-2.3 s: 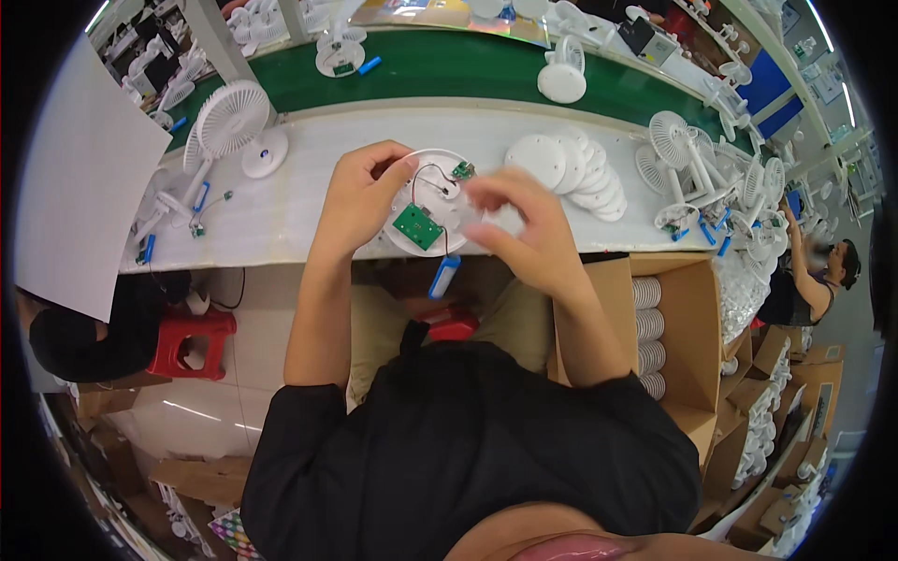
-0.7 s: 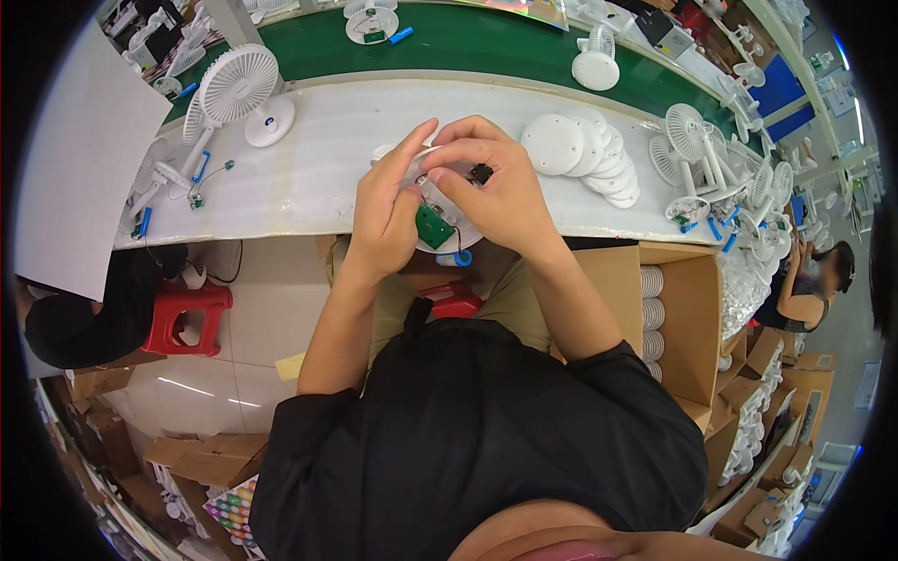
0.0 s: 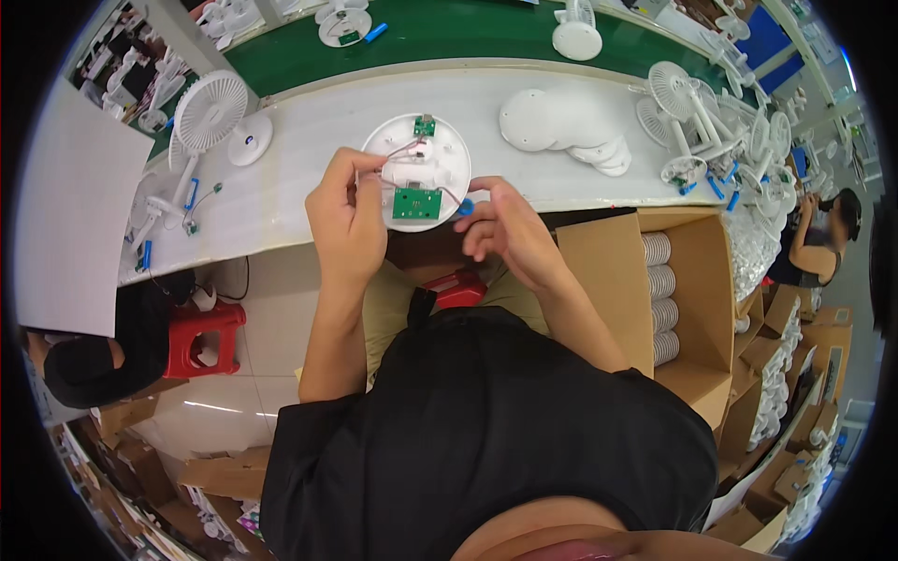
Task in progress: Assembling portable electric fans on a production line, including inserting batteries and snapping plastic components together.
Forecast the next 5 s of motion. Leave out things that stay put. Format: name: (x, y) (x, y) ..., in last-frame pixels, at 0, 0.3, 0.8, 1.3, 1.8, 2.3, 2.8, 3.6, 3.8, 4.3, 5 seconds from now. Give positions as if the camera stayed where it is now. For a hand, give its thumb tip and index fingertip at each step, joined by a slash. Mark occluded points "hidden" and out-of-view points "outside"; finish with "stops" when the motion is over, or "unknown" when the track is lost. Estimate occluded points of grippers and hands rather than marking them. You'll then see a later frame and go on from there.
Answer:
white portable fan: (417, 171) (420, 175) (409, 168) (385, 170) (374, 175) (349, 167) (398, 151) (381, 177) (372, 198) (353, 232) (373, 257)
blue cylindrical battery: (464, 208) (474, 167) (418, 168) (389, 172) (373, 176) (345, 167) (397, 152) hidden hidden hidden hidden
round white base cover: (529, 121) (529, 121) (529, 121) (529, 121) (529, 121) (526, 130) (524, 187) (390, 210) (375, 243) (359, 294) (383, 350)
left hand: (375, 185)/(386, 170) (380, 186)/(390, 172) (372, 183)/(382, 168) (358, 178)/(354, 167) (333, 192)/(335, 179) (301, 190)/(292, 159) (357, 175)/(335, 140) (334, 270)/(304, 211) (329, 316)/(301, 247) (323, 355)/(298, 266) (369, 387)/(330, 303)
right hand: (478, 208)/(475, 195) (477, 195)/(479, 177) (451, 180)/(438, 157) (423, 189)/(405, 163) (467, 159)/(459, 122) (525, 126)/(517, 99) (548, 177)/(555, 145) (432, 209)/(459, 148) (420, 261)/(450, 175) (408, 328)/(402, 190) (395, 389)/(367, 282)

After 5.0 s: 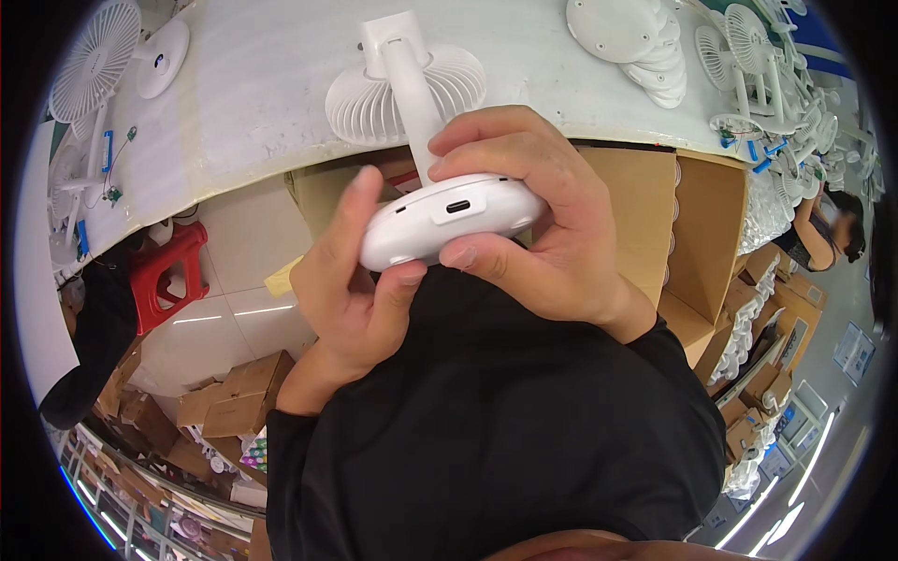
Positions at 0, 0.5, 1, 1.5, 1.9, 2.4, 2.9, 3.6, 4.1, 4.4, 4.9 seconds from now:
white portable fan: (428, 154) (412, 101) (446, 96) (450, 104) (443, 86) (458, 97) (469, 73) outside outside stops
round white base cover: (452, 236) (382, 187) (377, 178) (364, 185) (324, 157) (336, 155) (369, 149) outside outside stops
white portable fan: outside outside outside outside outside outside outside outside outside outside (409, 45)
blue cylindrical battery: outside outside outside outside outside outside outside outside outside outside (402, 101)
left hand: (419, 261)/(381, 192) (265, 125)/(326, 125) (286, 147)/(352, 132) (265, 104)/(330, 118) (223, 109)/(310, 110) (260, 79)/(346, 85) (282, 102)/(340, 96) (400, 73)/(397, 72) (388, 95)/(383, 98) (376, 74)/(371, 69) (404, 66)/(391, 23)
right hand: (450, 264)/(434, 180) (419, 216)/(410, 163) (386, 203)/(350, 110) (380, 196)/(349, 99) (357, 222)/(334, 65) (365, 212)/(348, 55) (384, 204)/(353, 66) outside outside outside (415, 48)/(429, 32)

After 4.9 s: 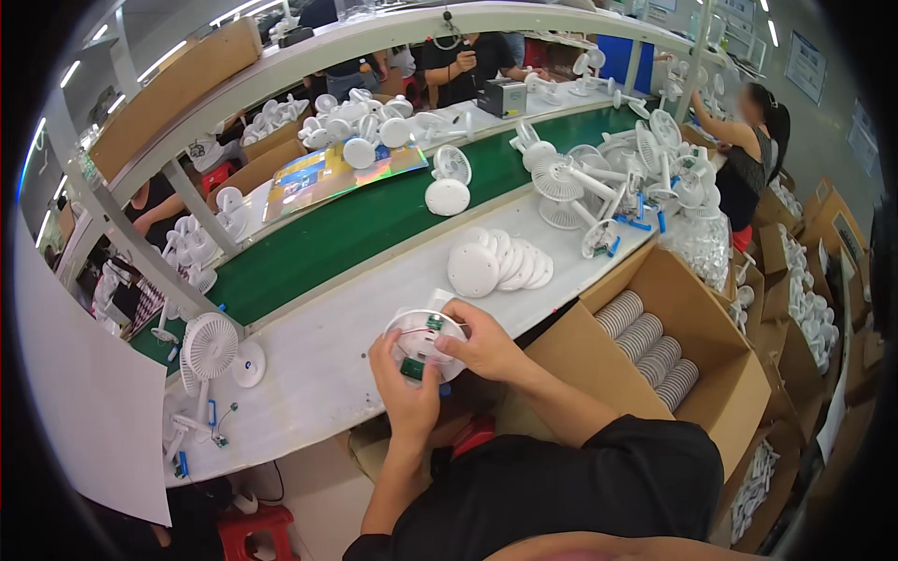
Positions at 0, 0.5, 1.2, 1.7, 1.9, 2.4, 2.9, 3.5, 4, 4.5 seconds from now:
white portable fan: (427, 344) (387, 363) (439, 357) (442, 367) (427, 348) (421, 352) (436, 336) (440, 337) (436, 345) (414, 352)
blue cylindrical battery: (443, 390) (407, 426) (470, 413) (483, 401) (483, 394) (482, 337) (495, 290) (434, 341) (439, 347) (415, 352)
left hand: (433, 366)/(404, 332) (389, 382)/(360, 350) (420, 359)/(409, 347) (403, 373)/(404, 355) (386, 372)/(382, 358) (386, 381)/(375, 371) (401, 369)/(394, 360) (401, 364)/(395, 364) (403, 371)/(397, 375) (368, 386)/(363, 369)
right hand: (434, 347)/(438, 328) (414, 391)/(400, 352) (438, 344)/(429, 337) (433, 336)/(415, 331) (462, 290)/(454, 279) (489, 348)/(485, 341) (511, 325)/(503, 284) (467, 332)/(456, 314) (479, 348)/(454, 328) (467, 360)/(432, 336)

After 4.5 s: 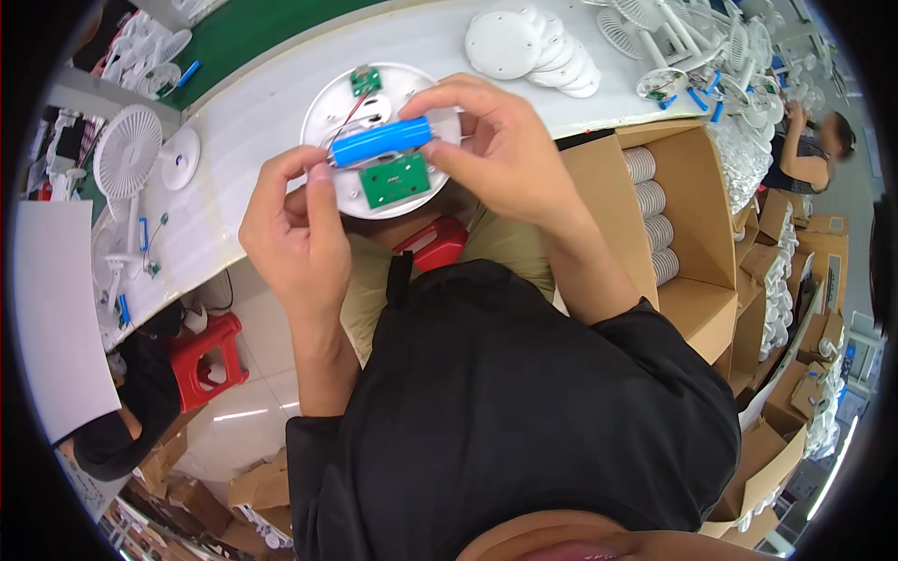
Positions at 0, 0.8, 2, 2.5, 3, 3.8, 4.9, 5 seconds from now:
white portable fan: (380, 139) (361, 141) (410, 164) (406, 183) (411, 190) (447, 170) (431, 188) (436, 195)
blue cylindrical battery: (380, 142) (357, 140) hidden hidden hidden hidden hidden hidden
round white base cover: (501, 45) (501, 77) (434, 199) (426, 228) (439, 255) (365, 259) (337, 272) (345, 278)
left hand: (324, 174)/(321, 155) (316, 175)/(289, 124) (404, 255)/(358, 195) (395, 275)/(353, 221) (406, 293)/(368, 245) (267, 213)/(324, 205) (219, 226)/(308, 206) (226, 220)/(313, 211)
right hand: (435, 156)/(403, 124) (518, 83)/(509, 53) (469, 215)/(478, 131) (449, 244)/(436, 161) (453, 266)/(436, 210) (419, 276)/(370, 187) (381, 302)/(332, 180) (388, 300)/(340, 183)

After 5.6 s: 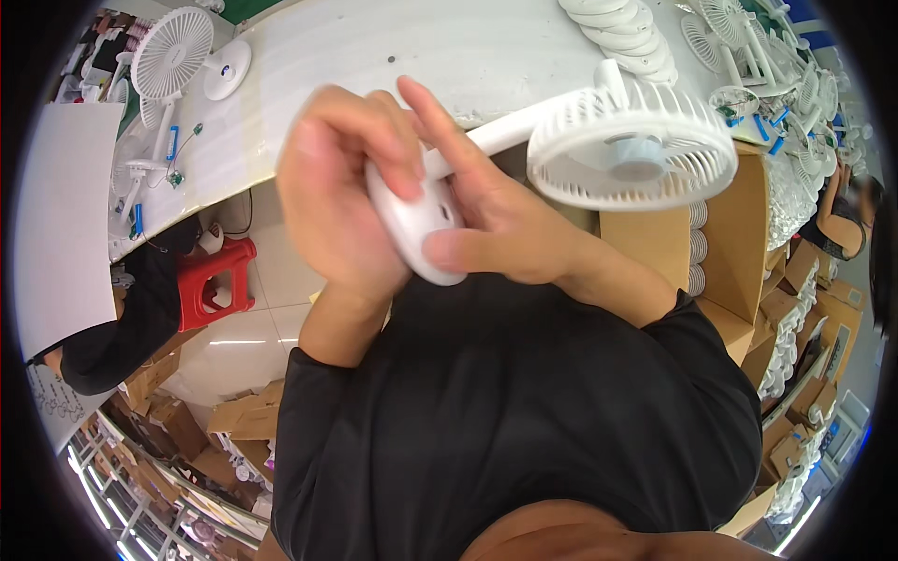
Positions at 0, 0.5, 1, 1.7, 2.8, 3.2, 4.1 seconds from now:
white portable fan: (519, 147) (540, 160) (541, 144) (503, 111) outside stops
round white base cover: (401, 229) (428, 251) (438, 235) (421, 186) outside stops
white portable fan: hidden hidden hidden hidden outside outside (431, 57)
blue cylindrical battery: hidden hidden hidden hidden outside outside (471, 122)
left hand: (288, 126)/(393, 156) (308, 181)/(443, 192) (315, 198)/(455, 176) (340, 123)/(411, 133) outside outside (393, 42)/(398, 38)
right hand: (424, 269)/(405, 94) (450, 291)/(420, 95) (464, 278)/(435, 75) (442, 246)/(393, 117) (470, 40)/(468, 31) (475, 47)/(471, 41) (477, 49)/(455, 43)

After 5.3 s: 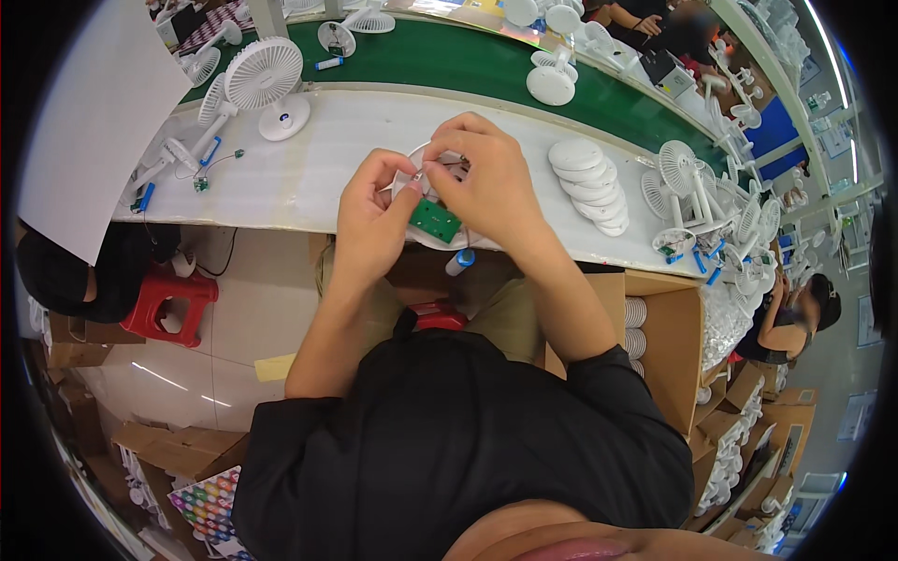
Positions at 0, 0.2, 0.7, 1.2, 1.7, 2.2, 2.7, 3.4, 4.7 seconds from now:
white portable fan: (438, 196) (455, 196) (450, 182) (460, 196) (447, 187) (438, 194) (421, 205) (422, 213) (445, 234)
blue cylindrical battery: (460, 261) (487, 252) (487, 229) (498, 180) (444, 188) (442, 197) (419, 208) (418, 215) hidden
round white base cover: (575, 154) (575, 154) (575, 154) (575, 154) (575, 154) (575, 154) (575, 154) (543, 175) (472, 235)
left hand: (407, 189)/(410, 168) (413, 195)/(423, 184) (409, 188)/(416, 180) (419, 209)/(426, 198) (406, 202)/(414, 187) (406, 209)/(409, 184) (383, 223)/(387, 199) (368, 226)/(371, 192) (399, 297)/(385, 241)
right hand: (440, 173)/(433, 166) (445, 171)/(440, 164) (491, 237)/(491, 227) (518, 205)/(530, 188) (476, 194)/(473, 180) (468, 219)/(459, 193) (499, 191)/(500, 155) (541, 198)/(560, 174) (476, 278)/(503, 224)

